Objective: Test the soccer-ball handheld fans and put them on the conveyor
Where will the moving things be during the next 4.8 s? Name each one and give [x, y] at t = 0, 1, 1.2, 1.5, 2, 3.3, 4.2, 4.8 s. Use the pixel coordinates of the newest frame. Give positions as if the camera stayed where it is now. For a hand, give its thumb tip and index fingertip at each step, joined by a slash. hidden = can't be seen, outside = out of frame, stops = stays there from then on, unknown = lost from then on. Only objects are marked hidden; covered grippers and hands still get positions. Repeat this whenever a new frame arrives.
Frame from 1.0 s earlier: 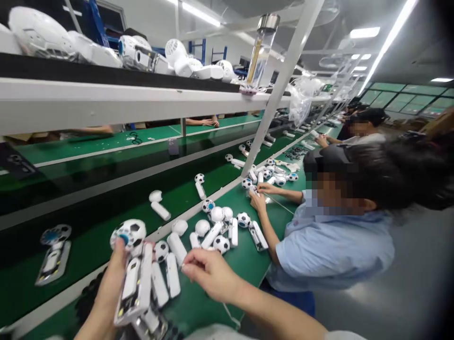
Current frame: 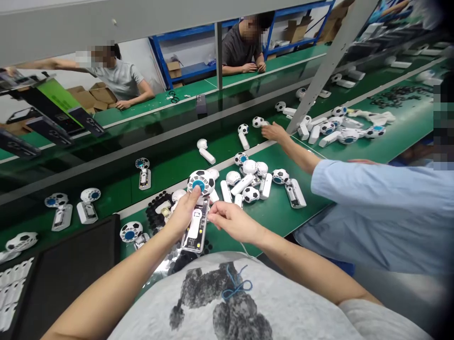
white charging cable: [209, 216] [223, 189] [219, 189] [214, 193] [193, 195] [209, 205] [213, 200] [185, 205]
soccer-ball handheld fan: [198, 210] [173, 148] stops
soccer-ball handheld fan: [144, 174] [144, 174] [156, 162] [159, 166] [163, 175] [138, 149] [192, 144] [192, 144]
white ball handheld fan: [88, 206] [88, 206] [88, 206] [88, 206] [88, 206] [88, 206] [145, 178] [161, 191]
left hand: [202, 187]/[211, 200] [168, 158]/[160, 157] [163, 164]/[158, 165] [162, 161]/[162, 164] [181, 173]/[185, 178] [148, 147]/[146, 149] [153, 177]/[144, 174] [181, 180]/[183, 182]
right hand: [208, 217]/[211, 222] [223, 185]/[228, 196] [218, 185]/[223, 196] [214, 190]/[218, 198] [193, 195]/[194, 199] [209, 203]/[214, 212] [213, 196]/[219, 207] [187, 204]/[189, 210]

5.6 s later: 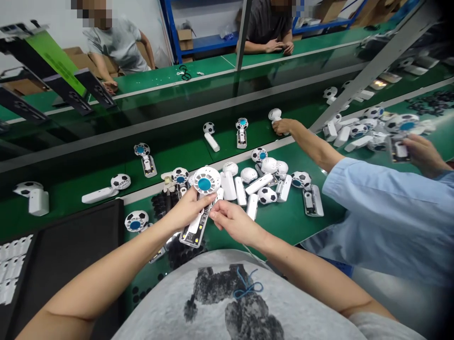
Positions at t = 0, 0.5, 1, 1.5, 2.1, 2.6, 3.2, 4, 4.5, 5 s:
white charging cable: [211, 213] [225, 201] [232, 191] [231, 189] [209, 199] [212, 210] [209, 214] [230, 194] [234, 199] [210, 201]
white ball handheld fan: [200, 205] [167, 163] [176, 139] [196, 140] stops
soccer-ball handheld fan: [145, 159] [145, 159] [145, 159] [156, 131] [182, 181] [198, 201] [194, 204] [162, 141] [177, 147] [177, 147]
soccer-ball handheld fan: [108, 189] [108, 189] [108, 189] [108, 189] [108, 189] [108, 189] [108, 189] [108, 189] [157, 150] [194, 200]
left hand: [216, 194]/[216, 184] [186, 166]/[184, 167] [184, 143]/[182, 147] [170, 149]/[165, 149] [207, 177]/[203, 180] [221, 192]/[220, 185] [213, 198]/[212, 192] [168, 153]/[164, 148] [171, 152]/[168, 150] [202, 187]/[204, 189]
right hand: [212, 213]/[216, 221] [223, 199]/[229, 205] [231, 185]/[237, 198] [232, 183]/[236, 195] [210, 199]/[211, 205] [213, 210]/[217, 217] [208, 215]/[214, 221] [231, 190]/[236, 202] [235, 195]/[238, 205] [212, 203]/[212, 209]

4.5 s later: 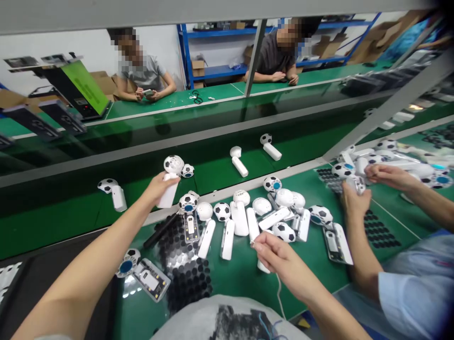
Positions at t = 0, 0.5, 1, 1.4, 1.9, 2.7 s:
white charging cable: [253, 245] [228, 253] [233, 266] [238, 266] [224, 273] [219, 269]
soccer-ball handheld fan: [170, 181] [220, 275] [231, 290] [221, 285] [219, 280] [211, 262]
left hand: [182, 179]/[179, 176] [220, 233]/[220, 234] [228, 245]/[226, 241] [211, 234]/[218, 232] [231, 243]/[226, 237] [230, 246]/[227, 238]
right hand: [254, 241]/[257, 253] [231, 256]/[231, 263] [235, 270]/[236, 278] [241, 267]/[242, 276] [229, 277]/[232, 287] [222, 273]/[227, 280]

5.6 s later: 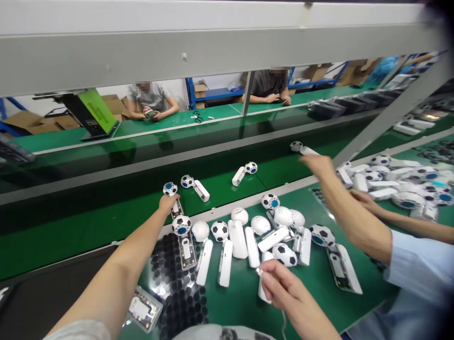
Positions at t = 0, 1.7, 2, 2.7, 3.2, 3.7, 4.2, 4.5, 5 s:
white charging cable: [259, 271] [217, 310] [255, 277] [243, 273] [221, 297] [216, 309] [212, 307] [212, 304] [256, 264]
soccer-ball handheld fan: [174, 200] [203, 297] [152, 209] [190, 198] stops
soccer-ball handheld fan: [184, 241] [184, 241] [184, 241] [186, 240] [178, 271] [201, 303] [197, 298] [197, 299] [138, 231]
left hand: [175, 190]/[174, 193] [214, 272]/[212, 259] [160, 200]/[157, 203] [189, 238]/[180, 230] [192, 250]/[195, 242] [216, 286]/[217, 271] [211, 286]/[210, 266] [208, 283]/[208, 263] [158, 220]/[156, 216]
right hand: [263, 270]/[258, 281] [219, 306]/[224, 317] [254, 277]/[258, 287] [245, 272]/[247, 282] [224, 297]/[222, 303] [217, 312]/[220, 325] [211, 308]/[215, 318] [209, 305]/[213, 315] [249, 262]/[256, 274]

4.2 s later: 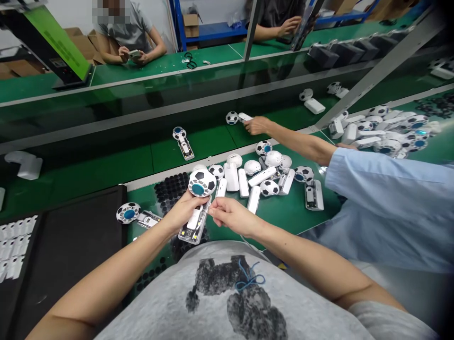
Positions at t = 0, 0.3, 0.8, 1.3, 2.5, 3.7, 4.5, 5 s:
white charging cable: [210, 210] [210, 209] [246, 182] [243, 185] [235, 205] [207, 209] [221, 194] [226, 187]
soccer-ball handheld fan: [198, 203] [198, 204] [141, 160] [156, 140] [202, 129] stops
soccer-ball handheld fan: [139, 216] [139, 216] [139, 216] [139, 216] [142, 224] [195, 205] [165, 153] [195, 145]
white ball handheld fan: [26, 164] [26, 164] [26, 164] [26, 164] [26, 164] [26, 164] [26, 164] [96, 144]
left hand: [208, 198]/[208, 189] [207, 197]/[206, 187] [158, 161]/[155, 159] [157, 139]/[152, 139] [147, 214]/[143, 224] [211, 193]/[208, 185] [163, 144]/[164, 146] unknown
right hand: [209, 210]/[212, 215] [207, 210]/[210, 215] [240, 180]/[245, 190] [245, 183]/[245, 191] [238, 202]/[239, 211] [209, 210]/[214, 217] [220, 187]/[229, 200] unknown

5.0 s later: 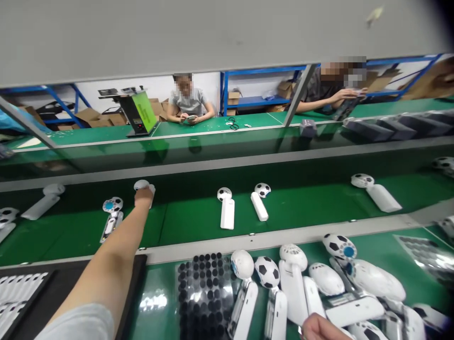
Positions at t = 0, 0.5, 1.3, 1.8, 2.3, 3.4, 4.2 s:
white charging cable: outside [318, 337] outside outside outside outside outside
white ball handheld fan: [149, 201] [171, 191] hidden hidden outside hidden [225, 218]
soccer-ball handheld fan: [111, 217] [111, 217] [111, 217] [111, 217] [111, 217] [111, 217] [220, 273]

